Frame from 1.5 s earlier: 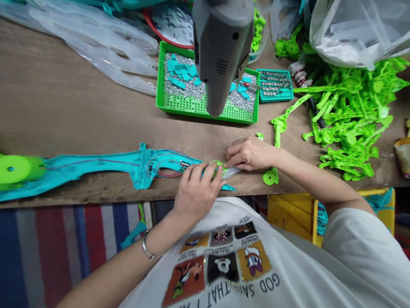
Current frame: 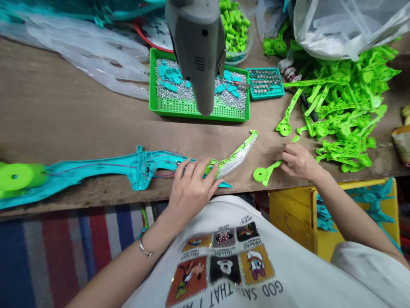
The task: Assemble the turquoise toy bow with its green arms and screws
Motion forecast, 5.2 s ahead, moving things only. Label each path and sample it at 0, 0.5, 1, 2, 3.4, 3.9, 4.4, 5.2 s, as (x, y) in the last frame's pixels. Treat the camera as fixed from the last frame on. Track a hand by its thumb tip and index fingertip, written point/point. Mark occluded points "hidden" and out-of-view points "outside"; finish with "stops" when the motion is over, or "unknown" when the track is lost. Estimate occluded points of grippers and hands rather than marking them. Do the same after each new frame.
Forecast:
green arm cover with round hub: (279, 162) (257, 155) (255, 147) (246, 150) (241, 150) (230, 162) (229, 161) (234, 156)
green arm half with clear blade: (235, 159) (235, 159) (235, 159) (234, 165) (231, 166) (231, 166) (232, 167) (238, 161)
left hand: (218, 181)/(218, 168) (214, 165)/(213, 170) (211, 162)/(214, 164) (212, 160)/(216, 159) (176, 177)/(183, 167) (181, 178)/(188, 171) (204, 173)/(211, 165) (221, 179)/(218, 160)
right hand: (283, 161)/(275, 161) (262, 163)/(251, 152) (260, 152)/(256, 146) (254, 153)/(248, 150) (248, 151)/(244, 149) (236, 162)/(229, 161) (236, 159)/(227, 159) (258, 130)/(260, 128)

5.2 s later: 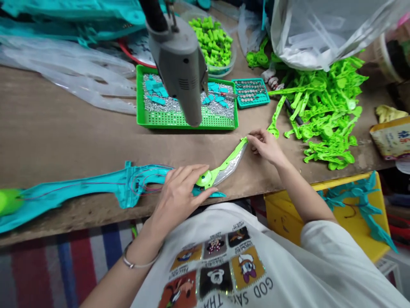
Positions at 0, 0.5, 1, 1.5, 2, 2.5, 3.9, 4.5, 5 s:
turquoise toy bow body: (129, 184) (129, 183) (127, 184) (125, 186) (126, 187) (121, 187) (113, 182) (116, 174) (113, 179)
green arm cover with round hub: (225, 163) (226, 164) (226, 164) (224, 165) (226, 164) (231, 163) (235, 162) (230, 165) (226, 162)
green arm half with clear blade: (230, 168) (229, 170) (229, 169) (227, 171) (228, 169) (234, 167) (239, 167) (233, 171) (230, 168)
left hand: (214, 188)/(210, 169) (214, 189)/(212, 172) (214, 190)/(211, 173) (214, 189)/(212, 172) (214, 190)/(210, 168) (211, 188)/(207, 159) (210, 183)/(209, 175) (208, 183)/(206, 179) (211, 171)/(211, 175)
right hand: (248, 136)/(249, 135) (241, 141)/(246, 141) (240, 142)/(246, 141) (237, 143)/(248, 138) (229, 165)/(230, 166) (216, 175)/(224, 168) (213, 180)/(217, 171) (245, 145)/(241, 142) (253, 135)/(249, 131)

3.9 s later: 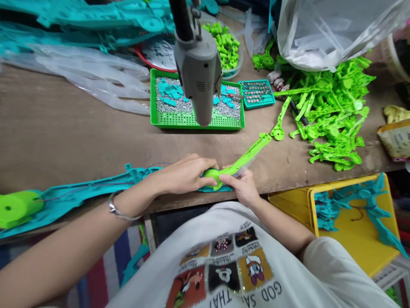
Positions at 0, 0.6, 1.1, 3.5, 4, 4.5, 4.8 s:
green arm cover with round hub: (242, 161) (237, 164) (233, 160) (217, 169) (212, 166) (210, 168) (216, 162)
green arm half with clear blade: (245, 166) (240, 170) (237, 167) (217, 176) (209, 175) (209, 178) (220, 167)
left hand: (217, 181)/(216, 173) (216, 181)/(213, 177) (219, 169)/(219, 173) unknown
right hand: (221, 178)/(224, 170) (252, 144)/(248, 141) (260, 134)/(255, 131) (221, 175)/(211, 166) (216, 170)/(195, 148) (219, 176)/(208, 167) (206, 180)/(193, 173)

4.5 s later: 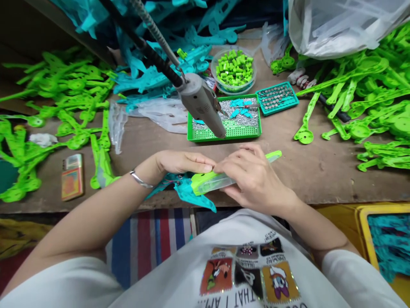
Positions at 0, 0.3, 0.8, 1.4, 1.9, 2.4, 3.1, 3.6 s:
turquoise toy bow body: (168, 182) (170, 182) (156, 182) (121, 192) (107, 199) (123, 193) (183, 177) (186, 175)
green arm cover with round hub: (221, 174) (228, 169) (233, 168) (211, 166) (193, 182) (204, 177) (248, 163) (250, 161)
green arm half with clear blade: (219, 182) (231, 173) (224, 172) (213, 170) (192, 194) (208, 186) (251, 170) (253, 166)
left hand: (216, 173)/(220, 175) (219, 170)/(227, 170) (213, 188)/(209, 156) (193, 182)/(191, 167) (174, 198)/(172, 183) (189, 194)/(187, 182) (230, 185)/(237, 174) (233, 185)/(239, 174)
right hand: (226, 181)/(216, 172) (217, 184)/(206, 177) (217, 181)/(211, 170) (219, 176)/(215, 166) (206, 193)/(198, 187) (221, 185)/(211, 180) (261, 169)/(247, 162) (262, 159)/(250, 147)

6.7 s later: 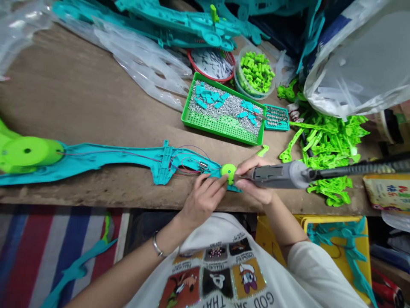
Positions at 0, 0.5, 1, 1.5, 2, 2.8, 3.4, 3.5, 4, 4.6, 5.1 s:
turquoise toy bow body: (165, 162) (164, 162) (163, 161) (148, 162) (146, 164) (145, 164) (147, 164) (148, 163) (147, 163) (149, 164) (145, 165)
green arm cover with round hub: (245, 168) (245, 165) (245, 165) (240, 164) (234, 167) (236, 166) (241, 164) (241, 164) (242, 162) (242, 164) (238, 167)
green arm half with clear blade: hidden (248, 170) (247, 171) (241, 171) (236, 174) (239, 172) (243, 170) (243, 170) (243, 169) (244, 170) (240, 173)
gray electric screwdriver: (277, 175) (298, 115) (280, 108) (316, 157) (284, 161) (278, 108) (325, 145) (321, 148) (311, 139) (319, 135) (287, 115)
left hand: (222, 192)/(229, 187) (233, 190)/(234, 178) (238, 190)/(237, 178) (229, 192)/(233, 175) (230, 191)/(233, 175) (230, 192)/(232, 175) (229, 191)/(233, 175) (230, 191)/(233, 175) (229, 190)/(232, 175) (232, 194)/(233, 175) (164, 186)/(143, 140)
right hand: (239, 185)/(239, 169) (263, 107)/(265, 104) (250, 104)/(252, 104) (273, 152)/(276, 143) (247, 160)/(252, 156) (250, 102)/(252, 104) (288, 138)/(295, 132) (288, 141)/(293, 136) (284, 134)/(286, 132) (278, 137)/(281, 126) (256, 139)/(286, 125)

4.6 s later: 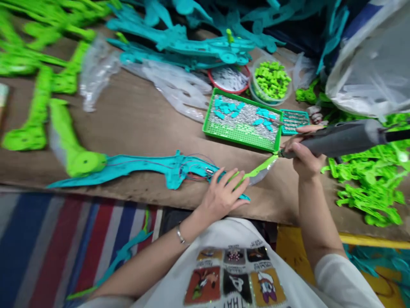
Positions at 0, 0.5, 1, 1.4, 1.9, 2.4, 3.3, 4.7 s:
turquoise toy bow body: (176, 169) (172, 171) (213, 180) (227, 179) (230, 183) stops
green arm cover with round hub: (257, 170) (252, 174) (286, 178) (297, 180) stops
green arm half with clear blade: (259, 176) (255, 179) (289, 183) (300, 185) (302, 186) (299, 187) stops
gray electric screwdriver: (340, 140) (300, 120) stops
left hand: (248, 200)/(248, 181) (187, 189)/(171, 150) (223, 197)/(215, 164) (241, 191)/(242, 185) (233, 183)/(232, 182) (224, 195)/(231, 194) (244, 171)/(243, 174) (223, 191)/(228, 187)
right hand: (291, 144)/(295, 131) (268, 146)/(300, 130) (251, 196)/(255, 174) (261, 199)/(265, 177) (261, 200)/(265, 179) (236, 197)/(229, 187) (236, 203)/(228, 202) (239, 185)/(243, 179)

